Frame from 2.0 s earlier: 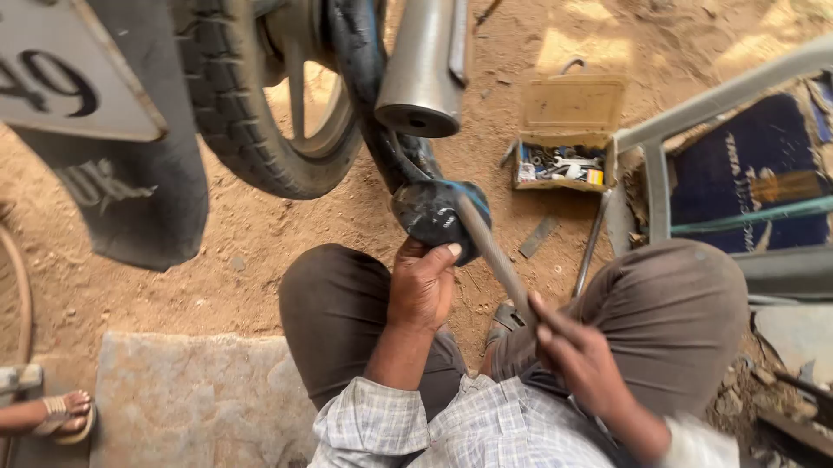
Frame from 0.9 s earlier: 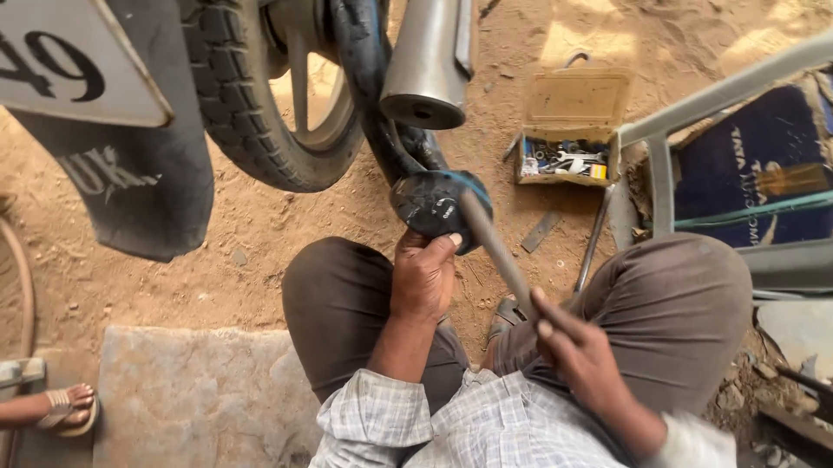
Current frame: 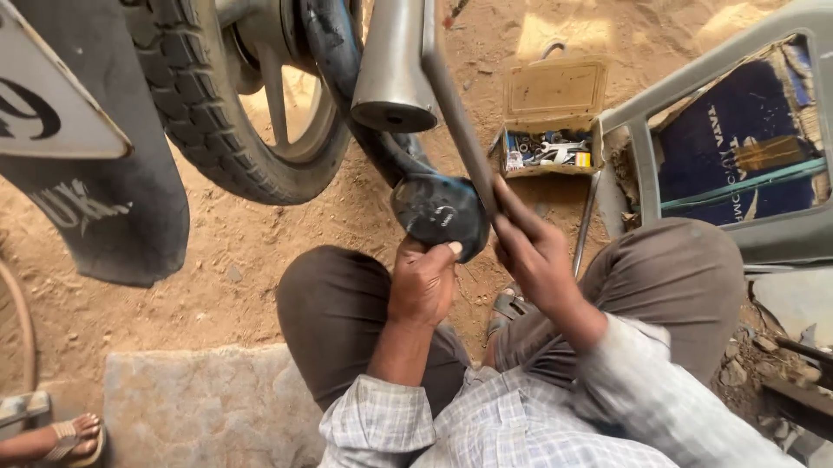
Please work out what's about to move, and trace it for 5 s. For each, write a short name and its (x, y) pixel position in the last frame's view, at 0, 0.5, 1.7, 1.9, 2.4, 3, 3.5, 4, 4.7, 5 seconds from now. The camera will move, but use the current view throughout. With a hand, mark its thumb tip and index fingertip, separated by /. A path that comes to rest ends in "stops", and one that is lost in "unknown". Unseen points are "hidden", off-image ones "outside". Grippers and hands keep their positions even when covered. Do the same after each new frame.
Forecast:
long metal rasp file: (469, 148) (449, 135) (486, 215) (473, 231) (486, 252) (473, 222) (481, 237) (500, 141) (514, 185) (496, 192)
left hand: (455, 245)/(454, 217) (447, 243)/(446, 219) (450, 246)/(446, 219) (454, 247)/(450, 224) (451, 248)/(445, 223) (463, 244)/(464, 229) (465, 250)/(462, 228) (454, 249)/(450, 219) (412, 232)/(422, 215) (410, 233)/(423, 216)
right hand: (500, 223)/(499, 182) (482, 225)/(479, 187) (527, 276)/(521, 240) (512, 296)/(505, 261) (521, 310)/(511, 276) (504, 281)/(501, 245) (525, 304)/(518, 268) (516, 205)/(514, 198) (493, 217)/(475, 238) (472, 246)/(471, 270)

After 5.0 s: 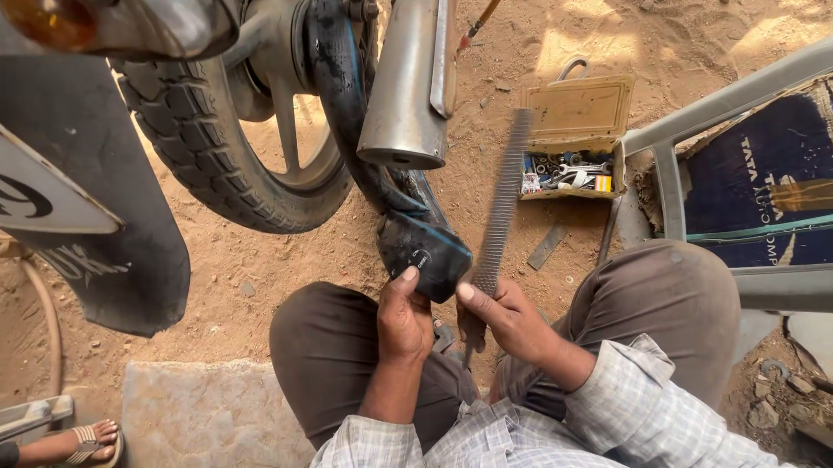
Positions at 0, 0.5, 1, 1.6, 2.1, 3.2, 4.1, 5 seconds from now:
long metal rasp file: (496, 231) (527, 239) (480, 239) (498, 293) (477, 239) (500, 281) (455, 198) (467, 252)
left hand: (406, 271)/(421, 251) (465, 284)/(455, 252) (467, 286)/(455, 255) (457, 284)/(448, 263) (464, 287)/(453, 262) (458, 284)/(453, 262) (459, 284)/(453, 258) (468, 288)/(466, 267)
right hand: (469, 288)/(468, 311) (521, 291)/(511, 280) (512, 296)/(508, 274) (536, 350)/(532, 305) (508, 299)/(508, 255) (529, 340)/(531, 294) (482, 280)/(490, 233) (499, 317)/(502, 274)

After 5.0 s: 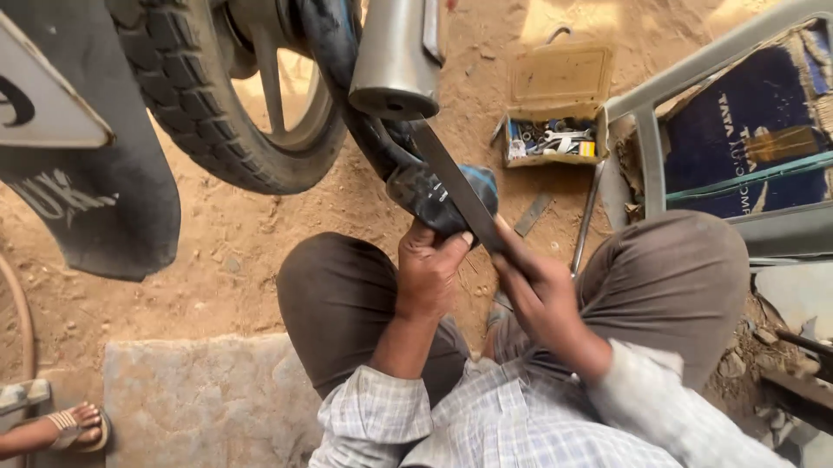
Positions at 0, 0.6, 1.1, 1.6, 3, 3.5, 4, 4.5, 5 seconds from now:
long metal rasp file: (466, 202) (460, 141) (480, 150) (468, 163) (506, 242) (510, 204) (499, 257) (511, 257) (512, 231)
right hand: (499, 265)/(501, 222) (486, 216)/(492, 170) (501, 233)/(509, 186) (491, 230)/(497, 183) (535, 310)/(535, 268) (533, 261)/(534, 226) (535, 315)/(531, 272) (539, 311)/(534, 274) (539, 292)/(538, 255)

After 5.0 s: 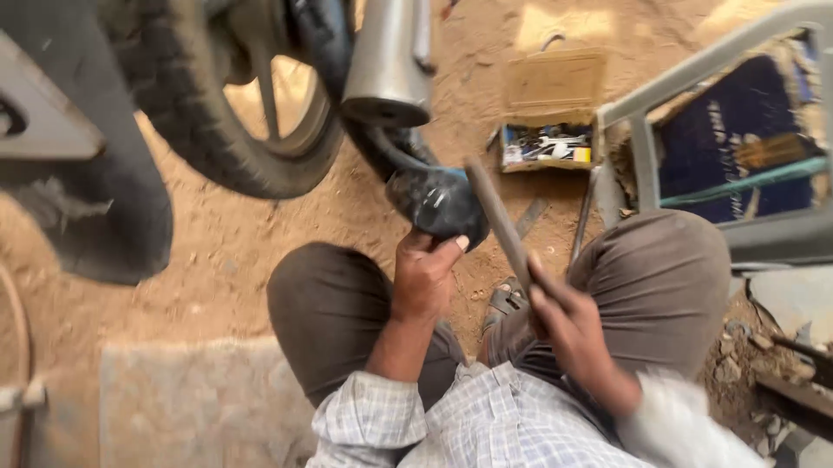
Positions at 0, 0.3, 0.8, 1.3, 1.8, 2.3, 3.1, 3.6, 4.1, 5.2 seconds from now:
long metal rasp file: (505, 234) (471, 132) (470, 161) (473, 178) (476, 208) (497, 125) (565, 89) (596, 74) (535, 117) (518, 152)
black rubber inner tube with blue stripe: (419, 185) (416, 186) (419, 190) (423, 186) (420, 185) (421, 188) (448, 161) (460, 149) (439, 178) hidden
left hand: (464, 241)/(458, 213) (476, 243)/(475, 219) (472, 246)/(477, 222) (473, 243)/(479, 227) (469, 244)/(470, 226) (467, 249)/(466, 222) (446, 198)/(457, 189) (455, 189)/(468, 180) (448, 201)/(464, 196) unknown
right hand: (534, 296)/(532, 257) (496, 216)/(496, 174) (496, 232)/(494, 192) (501, 249)/(498, 209) (503, 270)/(501, 232) (492, 197)/(481, 190) (526, 180)/(523, 185) (545, 170)/(539, 173) (510, 181)/(511, 187) (494, 192)/(492, 199)

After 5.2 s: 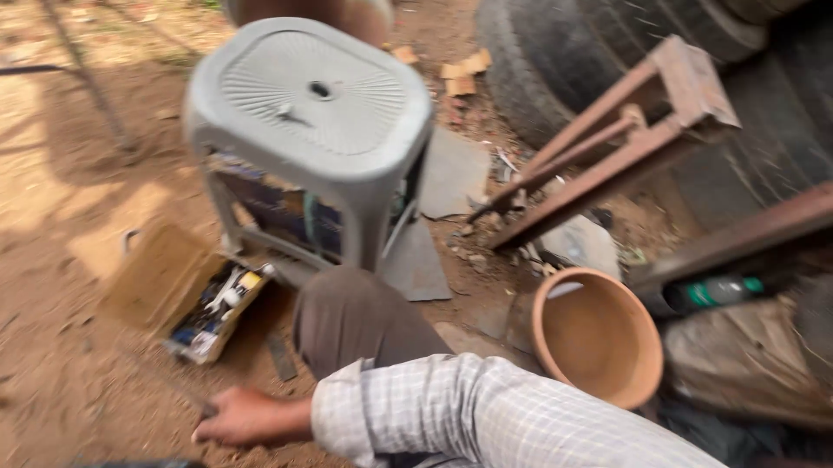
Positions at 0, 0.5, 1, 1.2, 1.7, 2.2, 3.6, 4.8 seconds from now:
long metal rasp file: (176, 387) (134, 403) (61, 429) (162, 459) (144, 444) outside outside outside

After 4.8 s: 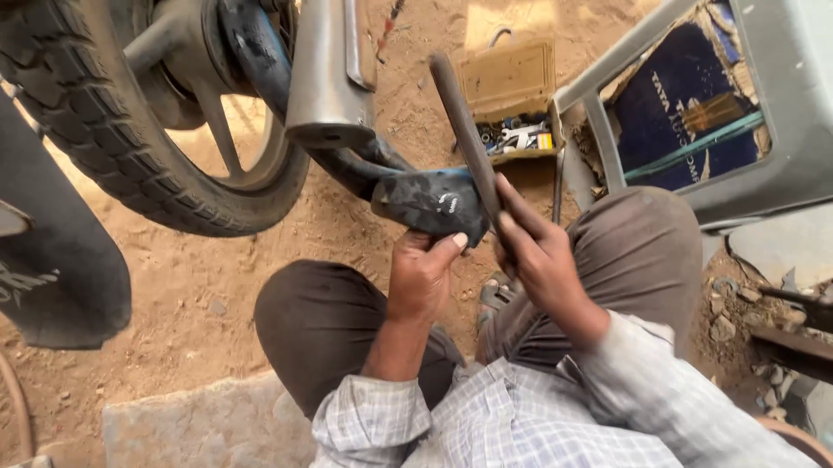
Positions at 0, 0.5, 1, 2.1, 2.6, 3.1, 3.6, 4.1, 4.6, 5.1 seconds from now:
long metal rasp file: (474, 153) (471, 149) (474, 153) (464, 128) (481, 134) (496, 140) (509, 145) (497, 124) (502, 164) (487, 158)
black rubber inner tube with blue stripe: (406, 189) (410, 189) (415, 189) (430, 197) (399, 203) (388, 203) (379, 210) (389, 194) (384, 202) (402, 192)
left hand: (465, 242)/(466, 228) (472, 242)/(474, 228) (468, 246)/(463, 225) (474, 252)/(481, 241) (443, 227)/(440, 223) (423, 230)/(419, 220) (394, 253)/(390, 223) (381, 260)/(372, 216) (392, 262)/(377, 219) (414, 250)/(399, 213)
right hand: (506, 230)/(502, 191) (502, 232)/(498, 192) (497, 234)/(493, 195) (498, 202)/(490, 170) unknown

